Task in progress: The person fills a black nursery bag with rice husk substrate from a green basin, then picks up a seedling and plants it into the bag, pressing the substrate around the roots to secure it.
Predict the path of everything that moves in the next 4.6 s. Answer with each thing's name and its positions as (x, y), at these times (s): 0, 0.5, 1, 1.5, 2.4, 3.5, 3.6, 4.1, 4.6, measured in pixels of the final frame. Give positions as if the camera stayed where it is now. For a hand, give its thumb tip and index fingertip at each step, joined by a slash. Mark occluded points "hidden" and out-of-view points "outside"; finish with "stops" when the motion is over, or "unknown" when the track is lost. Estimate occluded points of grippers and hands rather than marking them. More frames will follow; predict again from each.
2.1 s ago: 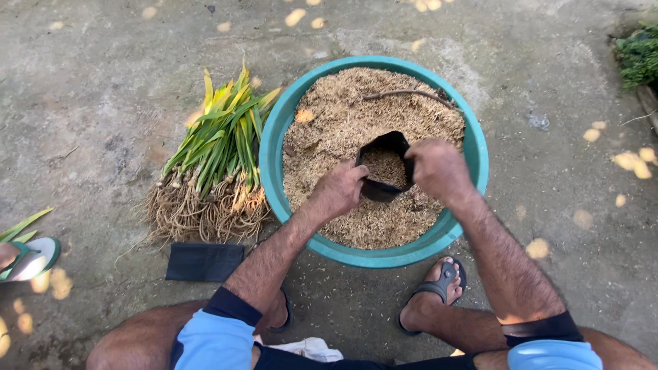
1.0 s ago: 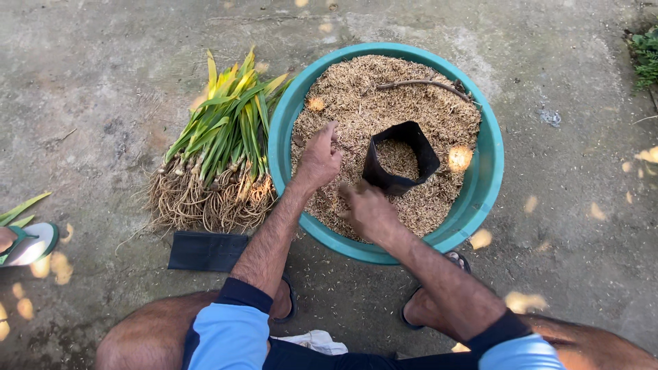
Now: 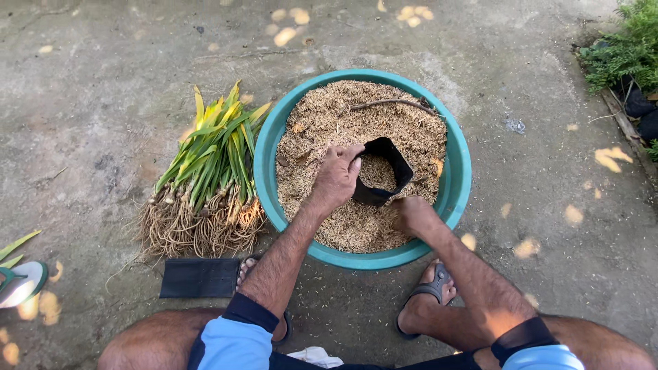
left hand: (360, 161)/(367, 146) (365, 167)/(366, 158) (361, 177)/(359, 156) (360, 182)/(357, 154) (355, 168)/(359, 161) (361, 175)/(357, 156) (362, 176)/(357, 156) (357, 183)/(359, 159) (357, 183)/(359, 157)
right hand: (400, 224)/(394, 215) (415, 158)/(423, 138) (378, 163)/(376, 141) (370, 182)/(364, 186) (391, 230)/(389, 223) (385, 169)/(383, 146) (385, 168)/(383, 142) (372, 176)/(362, 180) (398, 178)/(396, 183)

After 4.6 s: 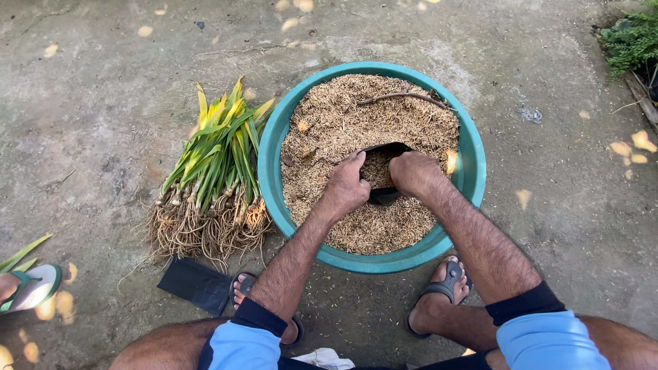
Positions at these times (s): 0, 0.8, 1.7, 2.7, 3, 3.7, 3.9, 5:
open black nursery bag: (382, 174) (383, 173) (389, 172) (391, 174) (390, 175) (376, 176) (372, 181) (426, 192)
left hand: (363, 180)/(365, 152) (361, 154)/(358, 138) (388, 182)/(390, 182) (368, 189)/(366, 193) (373, 157)/(359, 156) (361, 153)/(359, 138) (359, 154)/(353, 135) (156, 214)/(159, 212)
right hand: (406, 174)/(404, 178) (382, 185)/(384, 186) (410, 172)/(407, 163) (394, 190)/(386, 200) (394, 168)/(380, 173) (381, 184)/(380, 181) (376, 172)/(373, 171) (192, 216)/(190, 215)

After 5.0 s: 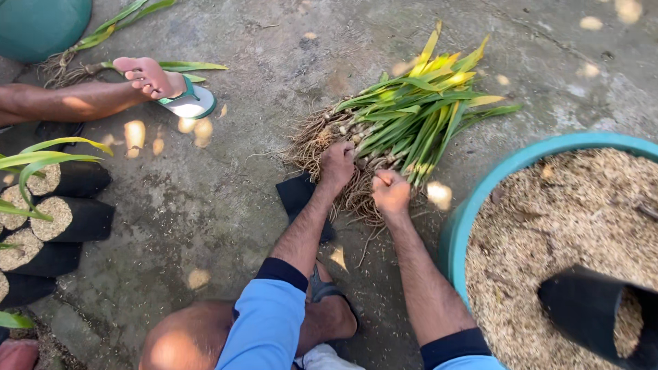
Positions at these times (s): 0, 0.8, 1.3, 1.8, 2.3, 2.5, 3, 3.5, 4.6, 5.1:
open black nursery bag: (601, 317) (601, 317) (601, 317) (601, 317) (601, 317) (601, 317) (601, 317) (601, 317) outside outside
green-leafed seedling with roots: hidden (398, 105) outside outside outside outside outside outside outside outside
left hand: (351, 151)/(353, 150) (384, 138)/(378, 135) outside outside outside outside outside outside outside outside
right hand: (376, 180)/(376, 177) (384, 209)/(385, 200) (624, 292)/outside outside outside outside outside outside outside outside

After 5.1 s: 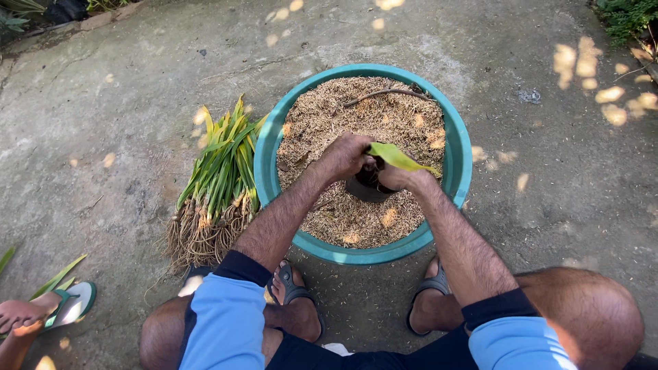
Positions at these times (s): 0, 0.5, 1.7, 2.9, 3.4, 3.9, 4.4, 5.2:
green-leafed seedling with roots: (382, 155) (363, 156) (392, 149) (379, 134) (382, 138) stops
right hand: (384, 173)/(371, 158) (390, 177)/(372, 159) (383, 178)/(379, 172) (391, 166)/(395, 155) (375, 223)/(397, 217) (339, 240)/(352, 218) (397, 212)/(403, 189) (371, 153)/(382, 132)

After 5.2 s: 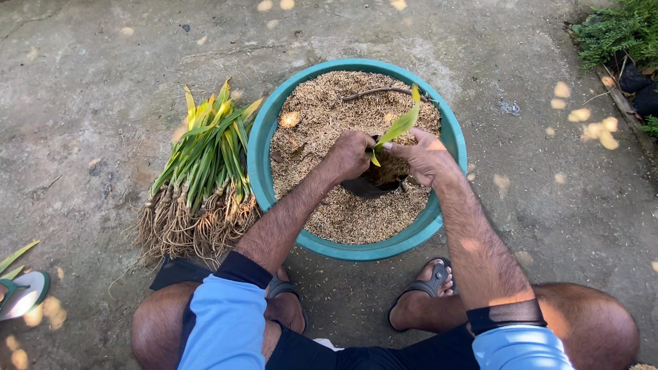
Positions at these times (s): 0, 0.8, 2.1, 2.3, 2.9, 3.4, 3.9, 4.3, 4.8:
open black nursery bag: (376, 169) (373, 168) (386, 165) (386, 166) (389, 173) (392, 177) (387, 171) stops
green-leafed seedling with roots: (387, 138) (392, 137) (390, 144) (392, 151) (390, 161) (396, 165) (398, 136) (396, 133) (392, 143)
left hand: (367, 156)/(375, 159) (374, 155)/(376, 155) (385, 158)/(385, 159) (387, 160)/(386, 160) (381, 164)/(389, 163) (387, 167)/(398, 159) (381, 160)/(383, 158) (383, 157)/(382, 156) (379, 161)/(380, 161)
right hand: (380, 149)/(390, 129) (399, 184)/(394, 185) (400, 209)/(405, 190) (418, 164)/(427, 149) (391, 138)/(382, 137) (381, 107)/(361, 148) (364, 234)/(360, 235) (345, 237)/(331, 221) (399, 223)/(399, 212)

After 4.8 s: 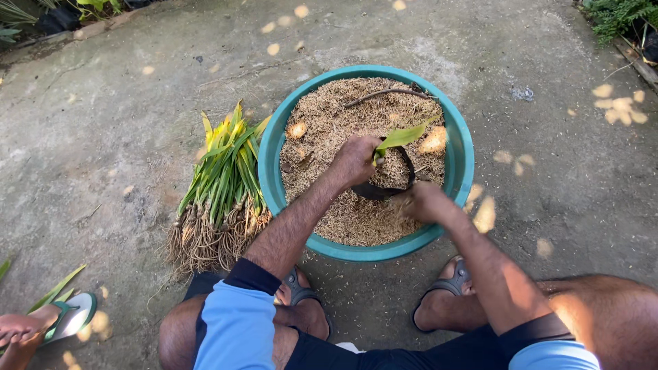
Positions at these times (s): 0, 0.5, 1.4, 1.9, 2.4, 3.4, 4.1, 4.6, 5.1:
green-leafed seedling with roots: (390, 143) (390, 159) (397, 137) (394, 140) (393, 156) (398, 178) (396, 153) (401, 133) (392, 136)
left hand: (379, 162)/(381, 162) (389, 166)/(393, 167) (377, 160)/(385, 160) (384, 162)/(385, 160) (375, 161)/(385, 163) (381, 168)/(390, 173) (374, 154)/(384, 161) (378, 153)/(387, 157) (380, 151)/(386, 153)
right hand: (407, 222)/(407, 211) (392, 160)/(395, 133) (388, 182)/(380, 180) (391, 224)/(392, 229) (392, 226)/(392, 218) (376, 147)/(372, 146) (417, 167)/(413, 173) (399, 219)/(402, 220) (395, 227)/(395, 225)

